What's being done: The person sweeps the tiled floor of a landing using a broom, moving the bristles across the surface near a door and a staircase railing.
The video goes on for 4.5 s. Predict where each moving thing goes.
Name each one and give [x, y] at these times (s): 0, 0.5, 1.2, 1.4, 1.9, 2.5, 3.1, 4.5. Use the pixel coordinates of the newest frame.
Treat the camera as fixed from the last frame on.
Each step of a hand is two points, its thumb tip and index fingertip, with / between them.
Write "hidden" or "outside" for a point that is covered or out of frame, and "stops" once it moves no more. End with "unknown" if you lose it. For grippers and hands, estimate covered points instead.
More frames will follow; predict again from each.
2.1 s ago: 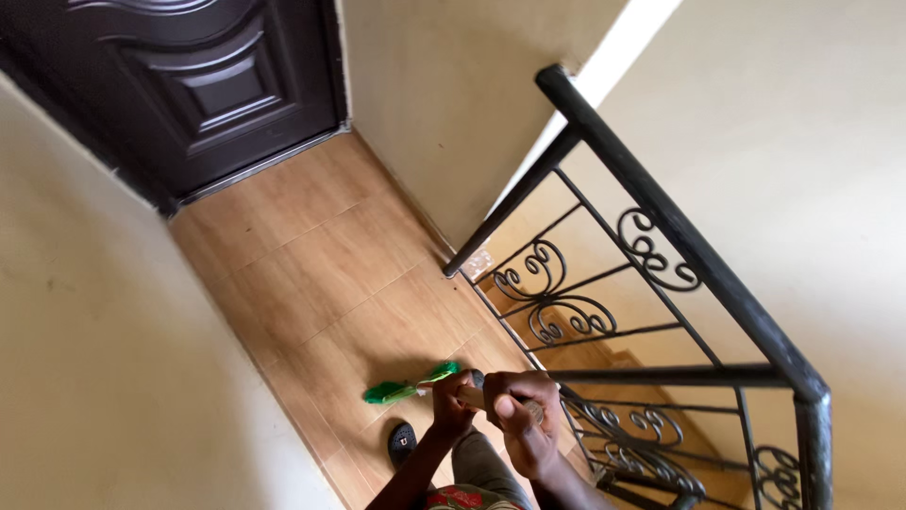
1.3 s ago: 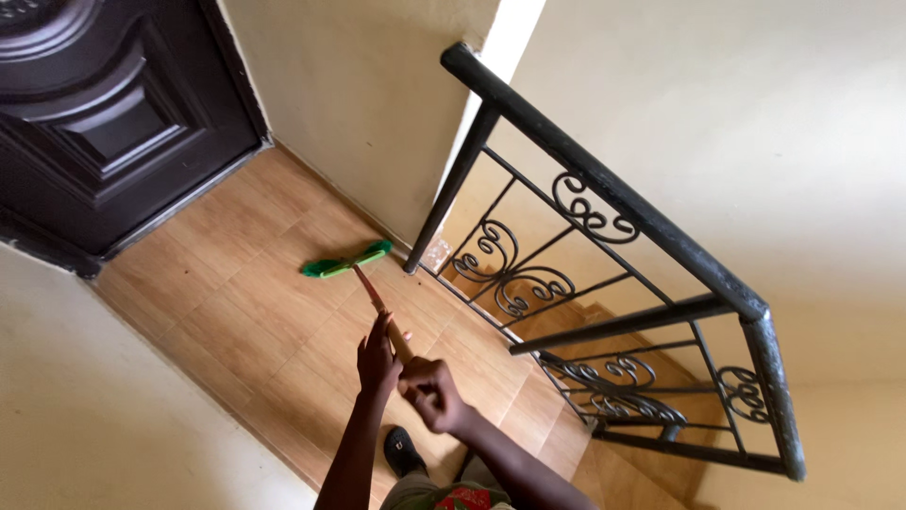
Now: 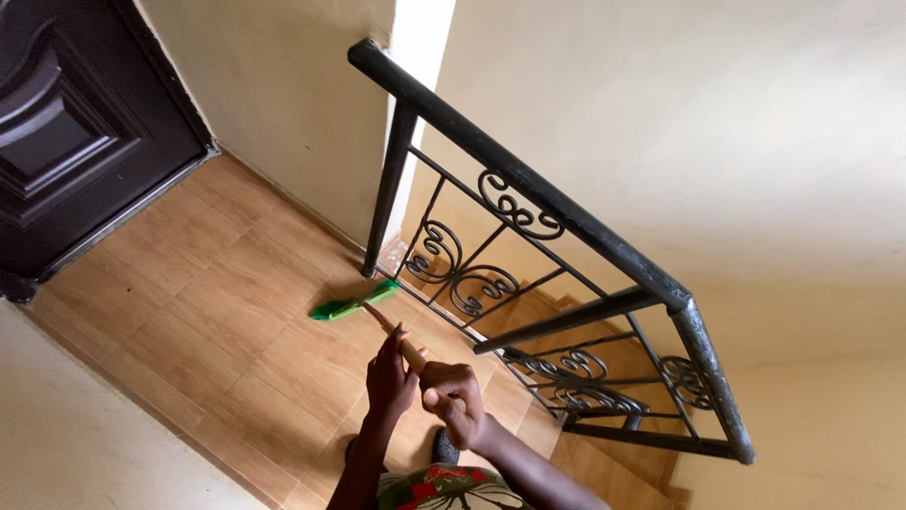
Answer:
green broom with wooden handle: [394, 331] [436, 342] [410, 339] [406, 335] [458, 348] [563, 410] [485, 346] [505, 378]
left hand: [424, 351]/[405, 331] [470, 363]/[454, 347] [439, 354]/[419, 337] [436, 349]/[417, 336] [486, 365]/[468, 357] [564, 420]/[550, 401] [494, 367]/[488, 369] [522, 422]/[513, 421]
right hand: [432, 394]/[442, 410] [493, 391]/[498, 412] [477, 410]/[483, 423] [457, 399]/[475, 419] [502, 404]/[506, 393] [624, 387]/[616, 403] [559, 461]/[586, 464] [574, 475]/[578, 495]

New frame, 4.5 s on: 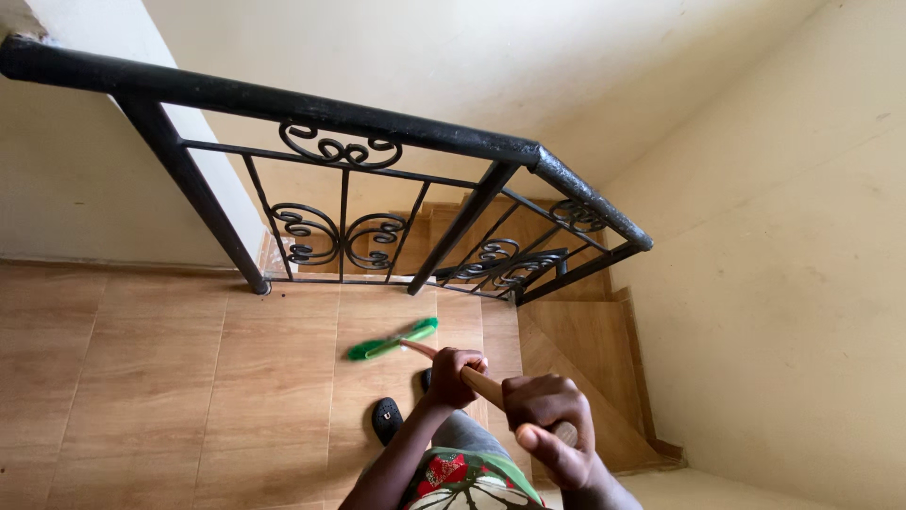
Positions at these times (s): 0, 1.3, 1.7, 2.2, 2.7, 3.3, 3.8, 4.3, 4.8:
green broom with wooden handle: [437, 356] [387, 356] [416, 403] [264, 392] [258, 413] [237, 474] outside outside outside
left hand: [481, 373]/[474, 376] [439, 367]/[429, 373] [444, 392]/[436, 400] [344, 372]/[334, 386] [330, 382]/[321, 396] [325, 405]/[321, 413] [223, 456]/[223, 474] [251, 459]/[249, 470] [120, 505]/outside
right hand: [520, 435]/[536, 441] [431, 407]/[442, 414] [427, 418]/[443, 426] [342, 473]/[385, 455] [299, 468]/[302, 452] [275, 477]/[312, 469] outside outside outside

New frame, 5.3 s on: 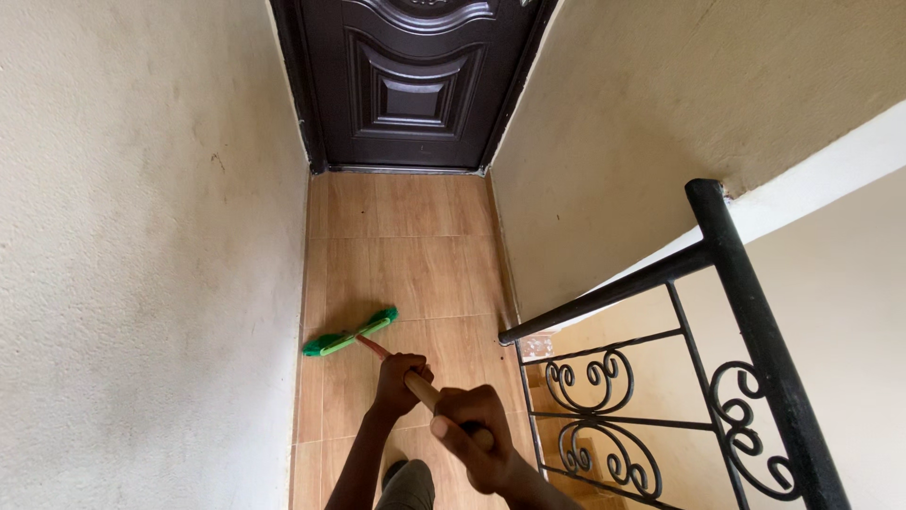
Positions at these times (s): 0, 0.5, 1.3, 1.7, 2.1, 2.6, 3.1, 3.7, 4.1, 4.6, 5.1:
green broom with wooden handle: [388, 357] [457, 473] outside outside outside outside outside outside outside outside outside
left hand: [430, 373]/[413, 378] [496, 484]/[478, 451] outside outside outside outside outside outside outside outside outside
right hand: [439, 423]/[449, 429] outside outside outside outside outside outside outside outside outside outside

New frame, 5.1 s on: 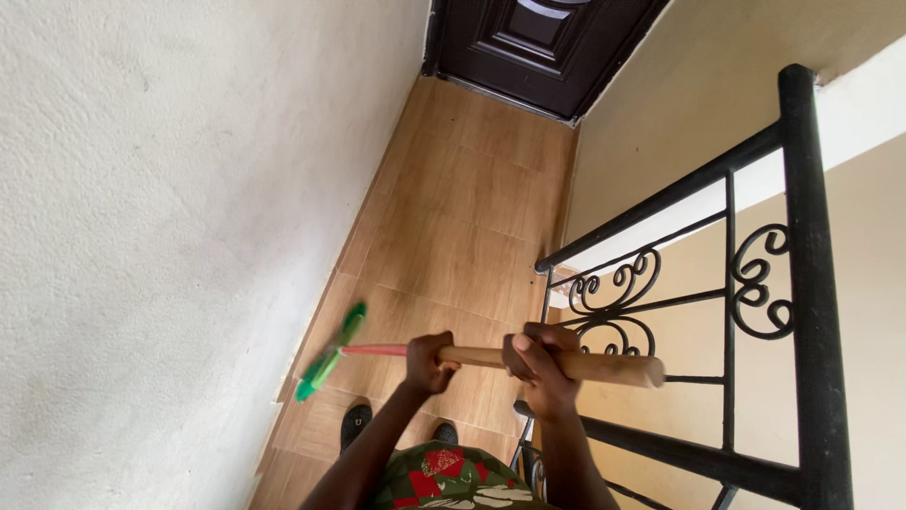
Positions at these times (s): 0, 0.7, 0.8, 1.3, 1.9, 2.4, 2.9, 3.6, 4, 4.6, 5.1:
green broom with wooden handle: [444, 353] [498, 332] [483, 300] [454, 291] [555, 355] [593, 282] [650, 339] [524, 224] [450, 207] [431, 275] [501, 227]
left hand: [460, 364]/[447, 359] [514, 332]/[498, 334] [495, 309]/[483, 303] [465, 304]/[460, 285] [550, 379]/[540, 356] [587, 314]/[584, 294] [666, 385]/[651, 364] [515, 275]/[517, 256] [458, 250]/[456, 233] [471, 337]/[455, 330] [472, 263]/[488, 236]
right hand: [523, 344]/[532, 333] [572, 444]/[564, 440] [517, 373]/[508, 369] [460, 358]/[454, 323] outside/[648, 454] [624, 381]/[591, 343] [896, 472]/[781, 426] [602, 342]/[547, 315] [482, 269]/[462, 277] [576, 349]/[516, 340] [497, 295]/[481, 271]

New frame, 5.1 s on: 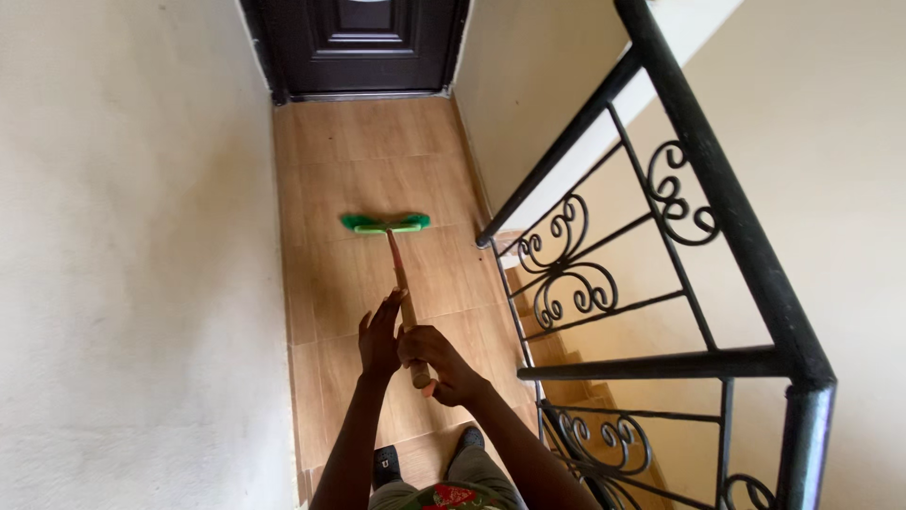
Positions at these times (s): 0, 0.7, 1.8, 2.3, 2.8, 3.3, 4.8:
green broom with wooden handle: [403, 290] [514, 282] [611, 369] [550, 284] [617, 343] [651, 376] [580, 333]
left hand: [402, 325]/[401, 292] [500, 306]/[495, 274] [615, 390]/[596, 373] [560, 313]/[541, 303] [627, 353]/[601, 350] [648, 411]/[619, 387] [585, 352]/[562, 338]
right hand: [426, 391]/[403, 360] [561, 355]/[527, 331] [819, 484]/[713, 451] [619, 365]/[582, 354] [785, 389]/[702, 376] outside/[783, 477] [665, 418]/[615, 395]

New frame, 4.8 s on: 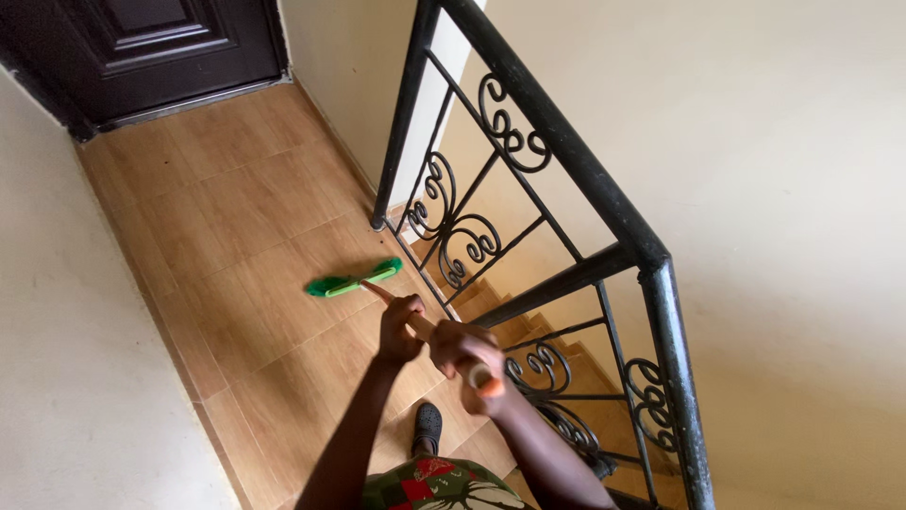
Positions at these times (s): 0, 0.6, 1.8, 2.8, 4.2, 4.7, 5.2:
green broom with wooden handle: [411, 317] [433, 391] [300, 466] [225, 461] [347, 395] [379, 430] [298, 420]
left hand: [433, 330]/[417, 320] [468, 397]/[453, 384] [355, 445]/[356, 428] [271, 439]/[287, 418] [377, 391]/[363, 369] [397, 428]/[402, 389] [338, 402]/[326, 386]
right hand: [471, 386]/[443, 372] [601, 433]/[511, 416] [420, 493]/[361, 487] outside/[243, 502] [491, 421]/[449, 421] [413, 462]/[412, 444] [382, 491]/[379, 474]

